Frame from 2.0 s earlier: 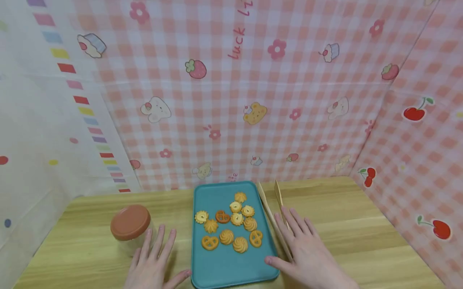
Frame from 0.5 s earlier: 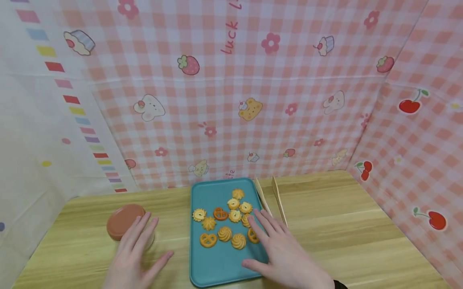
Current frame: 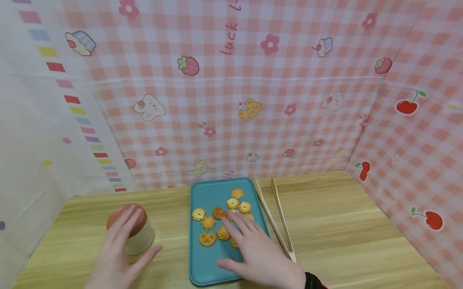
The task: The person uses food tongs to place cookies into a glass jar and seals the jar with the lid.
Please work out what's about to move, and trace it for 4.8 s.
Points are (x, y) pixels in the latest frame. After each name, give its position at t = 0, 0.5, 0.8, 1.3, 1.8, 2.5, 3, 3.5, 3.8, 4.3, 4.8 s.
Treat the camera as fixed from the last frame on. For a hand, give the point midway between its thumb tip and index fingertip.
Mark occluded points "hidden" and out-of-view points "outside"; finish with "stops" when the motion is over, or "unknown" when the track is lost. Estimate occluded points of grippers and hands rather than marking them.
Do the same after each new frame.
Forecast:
clear glass jar: (135, 234) (135, 234) (135, 234) (135, 234) (135, 234) (133, 237) (132, 240) (139, 253) (151, 261) (181, 275) (208, 284)
round reddish-brown jar lid: (126, 220) (126, 220) (126, 220) (126, 220) (126, 220) (126, 220) (125, 223) (133, 236) (146, 243) (179, 259) (208, 270)
left hand: (153, 225) (126, 227) (118, 225) (115, 226) (122, 226) (131, 227) (134, 229) (140, 239) (151, 249) (175, 262) (202, 269)
right hand: (220, 234) (199, 231) (187, 227) (162, 221) (140, 215) (133, 216) (131, 220) (137, 233) (150, 240) (180, 254) (206, 263)

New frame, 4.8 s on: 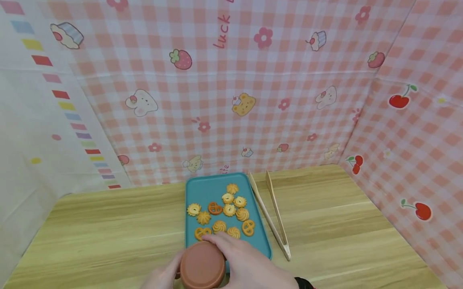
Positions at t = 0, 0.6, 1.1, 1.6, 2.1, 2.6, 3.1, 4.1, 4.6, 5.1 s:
clear glass jar: (203, 279) (212, 280) hidden hidden hidden hidden hidden hidden hidden hidden
round reddish-brown jar lid: (203, 265) (212, 273) (212, 277) (211, 280) (212, 283) stops
left hand: (198, 263) (206, 265) (208, 271) (210, 275) stops
right hand: (201, 258) (210, 265) (210, 269) (210, 270) (205, 272) stops

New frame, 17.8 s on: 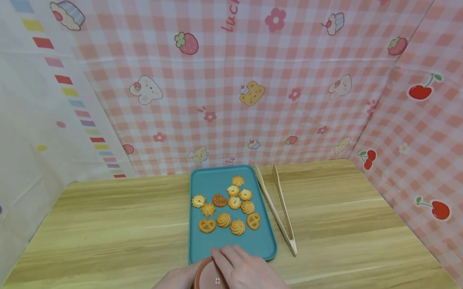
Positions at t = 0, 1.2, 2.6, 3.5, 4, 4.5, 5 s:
round reddish-brown jar lid: (216, 278) (223, 273) (257, 266) (258, 278) stops
right hand: (210, 263) (215, 262) (244, 261) (245, 272) stops

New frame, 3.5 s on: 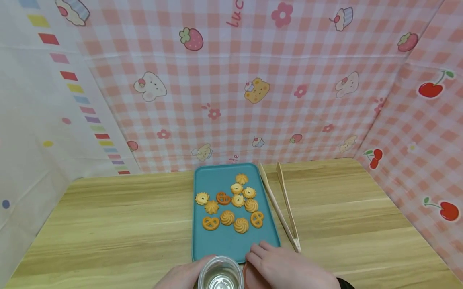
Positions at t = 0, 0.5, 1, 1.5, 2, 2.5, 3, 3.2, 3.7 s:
right hand: (249, 270) (248, 269) (246, 268) (246, 271) (245, 263) (247, 240) (266, 210) (270, 207) (277, 205)

